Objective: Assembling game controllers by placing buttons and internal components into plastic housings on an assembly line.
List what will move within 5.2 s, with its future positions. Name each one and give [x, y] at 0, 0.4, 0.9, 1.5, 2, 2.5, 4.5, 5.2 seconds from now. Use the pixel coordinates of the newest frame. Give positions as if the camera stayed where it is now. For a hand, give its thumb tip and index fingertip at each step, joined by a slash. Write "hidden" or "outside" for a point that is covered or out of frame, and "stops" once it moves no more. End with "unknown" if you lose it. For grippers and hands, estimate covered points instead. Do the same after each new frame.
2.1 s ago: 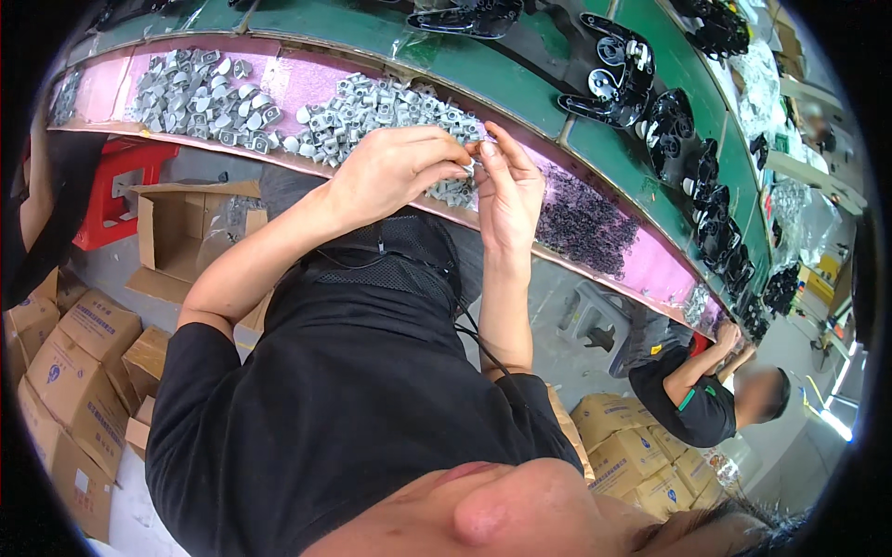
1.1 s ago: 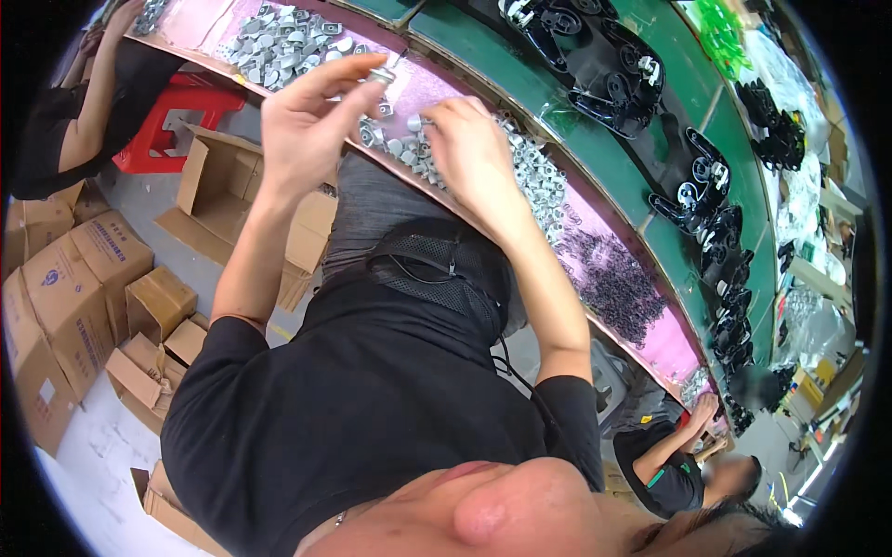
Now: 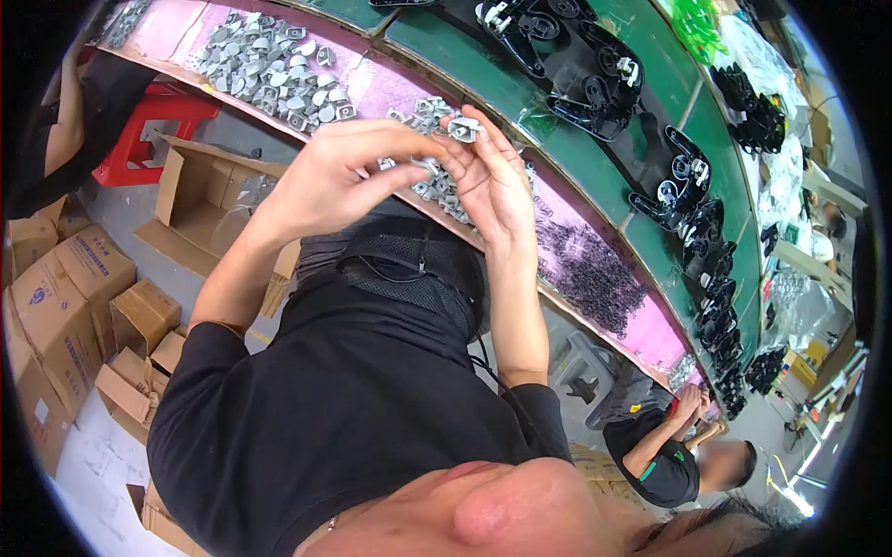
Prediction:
small grey plastic trigger bracket: [429, 164] [459, 167] [456, 164] [468, 166] [438, 111] [352, 116] [470, 131] hidden
grey trigger button cap: [463, 130] [461, 149] [460, 151] [465, 155] [430, 102] [346, 113] [462, 122] hidden
black controller housing: hidden hidden hidden hidden outside outside [495, 155] [436, 18]
left hand: [413, 172]/[436, 149] [436, 186]/[458, 166] [432, 176]/[447, 161] [444, 165]/[467, 123] [426, 127]/[445, 91] [352, 131]/[355, 96] [437, 136]/[444, 122] [350, 44]/[351, 11]
right hand: [482, 130]/[462, 107] [479, 157]/[464, 127] [478, 163]/[460, 134] [486, 162]/[472, 116] [542, 49]/[528, 43] outside [531, 160]/[529, 139] [560, 162]/[540, 124]

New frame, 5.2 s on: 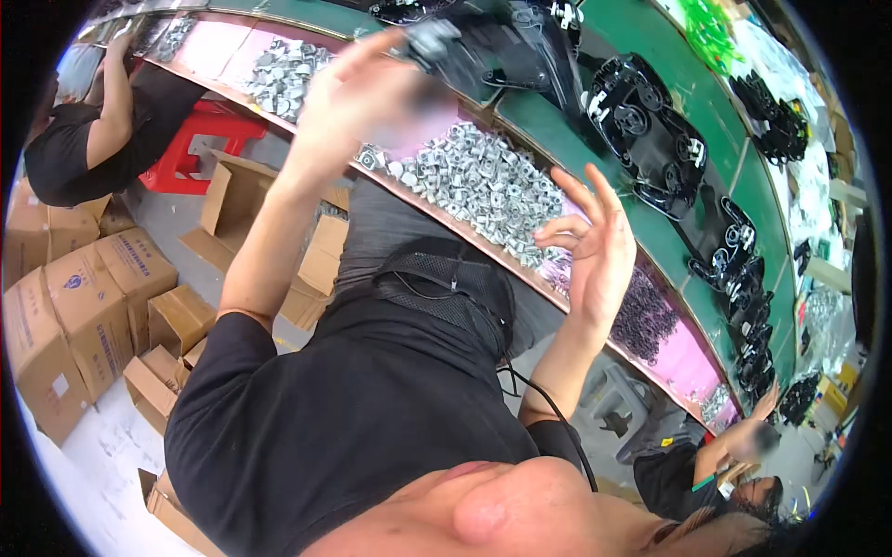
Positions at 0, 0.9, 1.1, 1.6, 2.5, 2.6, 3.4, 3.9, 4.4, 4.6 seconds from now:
black controller housing: [495, 58] [575, 77] stops
small black spring: hidden hidden hidden [586, 229] [530, 179] [525, 173] [488, 170] hidden hidden hidden
small grey plastic trigger bracket: hidden hidden hidden hidden [452, 141] [483, 184] [476, 187] [350, 95] [361, 98] [417, 151]
grey trigger button cap: hidden hidden hidden hidden hidden hidden hidden hidden [412, 118] [452, 126]
left hand: [409, 80]/[407, 46] [398, 88]/[410, 79] [405, 115]/[410, 107] [415, 134]/[420, 128] [445, 149]/[448, 138] [468, 184]/[477, 169] [466, 192]/[483, 171] [343, 103]/[347, 78] [356, 112]/[360, 87] [404, 157]/[419, 135]
right hand: [613, 205]/[592, 166] [573, 232]/[580, 228] [570, 226]/[578, 225] [582, 232]/[593, 229] [537, 189]/[533, 168] [530, 183]/[524, 164] [508, 170]/[489, 152] [377, 130]/[384, 119] [413, 127]/[404, 107] [451, 129]/[445, 108]

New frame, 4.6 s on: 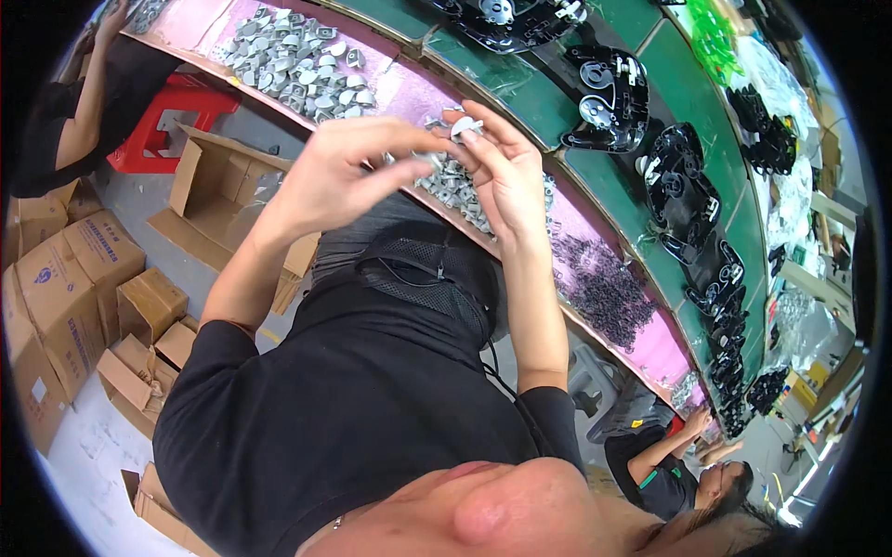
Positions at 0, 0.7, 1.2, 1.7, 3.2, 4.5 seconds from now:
small grey plastic trigger bracket: [433, 159] [456, 173] [461, 156] [454, 159] [408, 126] [477, 129]
grey trigger button cap: [466, 128] [475, 137] [468, 138] [460, 147] [400, 117] [463, 121]
black controller housing: hidden hidden hidden hidden [765, 133] [498, 156]
left hand: [419, 164]/[438, 142] [446, 180]/[465, 162] [439, 168]/[455, 150] [436, 166]/[445, 143] [399, 138]/[406, 101] [458, 128]/[480, 87]
right hand: [465, 132]/[459, 106] [496, 140]/[481, 120] [486, 142]/[470, 119] [478, 151]/[460, 132] [790, 166]/[780, 157] [549, 167]/[538, 139]

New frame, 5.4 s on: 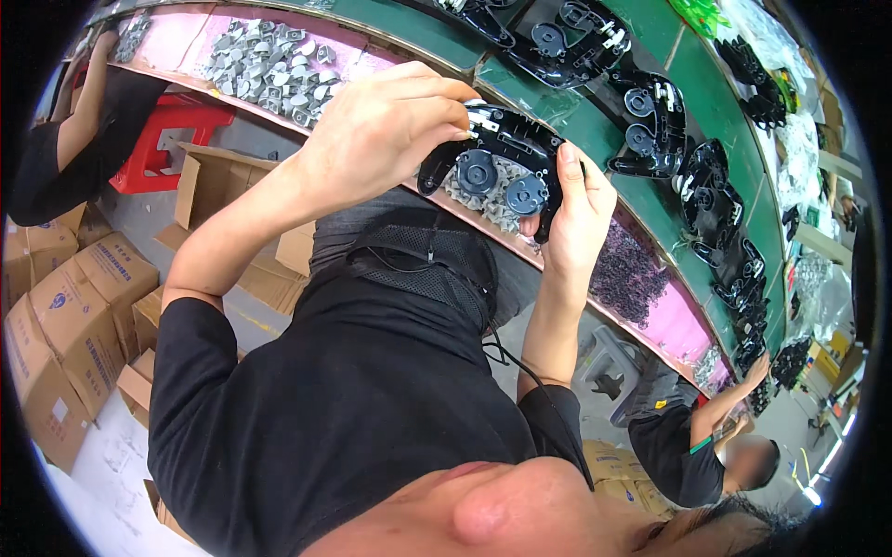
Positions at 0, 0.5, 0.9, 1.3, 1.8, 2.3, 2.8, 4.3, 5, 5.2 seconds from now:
small grey plastic trigger bracket: [485, 123] [471, 120] [459, 124] [458, 118] [413, 37] hidden hidden hidden hidden hidden
grey trigger button cap: [474, 116] [460, 113] [448, 119] [447, 116] [396, 39] hidden hidden hidden hidden hidden
black controller housing: [505, 145] [497, 141] [484, 144] [484, 134] [460, 55] hidden hidden hidden hidden hidden
small black spring: hidden hidden hidden hidden hidden hidden hidden [539, 166] [460, 119] [460, 117]
small grey plastic trigger bracket: hidden hidden hidden hidden hidden hidden hidden [399, 71] [443, 138] [442, 134]
left hand: [451, 135]/[454, 116] [444, 132]/[445, 115] [430, 136]/[431, 125] [405, 88]/[424, 76] [369, 63]/[380, 25] outside [389, 81]/[390, 73] [395, 78]/[398, 66] [433, 147]/[441, 128] [432, 140]/[446, 116]

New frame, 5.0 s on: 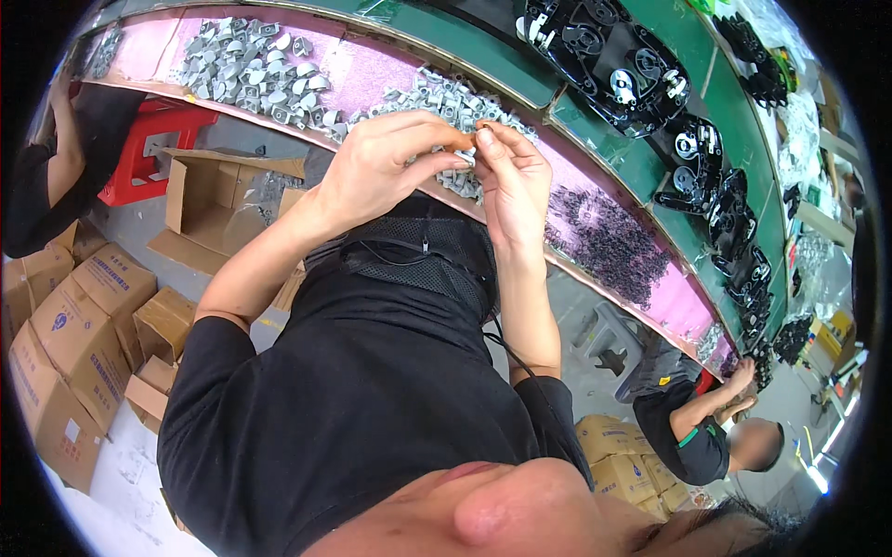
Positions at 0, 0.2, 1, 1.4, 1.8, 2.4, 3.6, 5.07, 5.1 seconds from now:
small grey plastic trigger bracket: [466, 156] [465, 151] [265, 68] [289, 83] [363, 130] [363, 103] [289, 83] stops
grey trigger button cap: hidden hidden hidden [355, 83] [381, 79] [374, 86] [282, 77] stops
left hand: [455, 165]/[464, 145] [453, 157]/[469, 132] [256, 79]/[266, 48] [279, 97]/[291, 68] [354, 135]/[372, 113] [345, 125]/[358, 99] [275, 95]/[275, 53] [281, 99]/[278, 63] [281, 98]/[278, 62]
right hand: [489, 132]/[479, 123] [491, 127]/[473, 121] [319, 107]/[319, 105] [350, 87]/[346, 55] [391, 80]/[376, 52] [395, 85]/[377, 66] [298, 68]/[304, 40] [734, 19]/[712, 16] [737, 19]/[716, 14]

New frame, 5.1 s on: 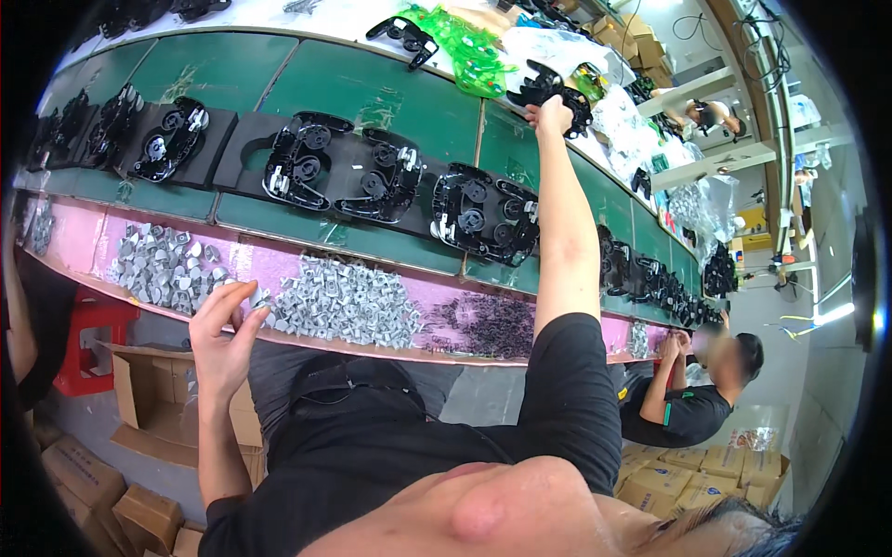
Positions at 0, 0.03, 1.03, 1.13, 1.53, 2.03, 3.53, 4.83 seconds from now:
small grey plastic trigger bracket: [263, 301] [265, 299] [336, 237] [336, 242] [333, 271] [338, 269] hidden hidden
grey trigger button cap: [258, 297] [260, 295] [326, 235] [326, 240] [322, 271] [328, 268] hidden hidden
black controller housing: [546, 92] [553, 88] [365, 241] [363, 248] [359, 277] [362, 271] [276, 185] hidden
left hand: [262, 314]/[252, 285] [262, 313]/[253, 284] [321, 256]/[318, 233] [322, 259]/[315, 237] [317, 283]/[320, 250] [315, 286]/[313, 273] [253, 184]/[242, 163] [267, 300]/[267, 289]
right hand: [553, 97]/[536, 105] [554, 96]/[538, 102] [384, 241]/[378, 214] [382, 247]/[378, 219] [385, 266]/[375, 243] [389, 256]/[377, 242] [466, 253]/[451, 242] [431, 292]/[433, 280]

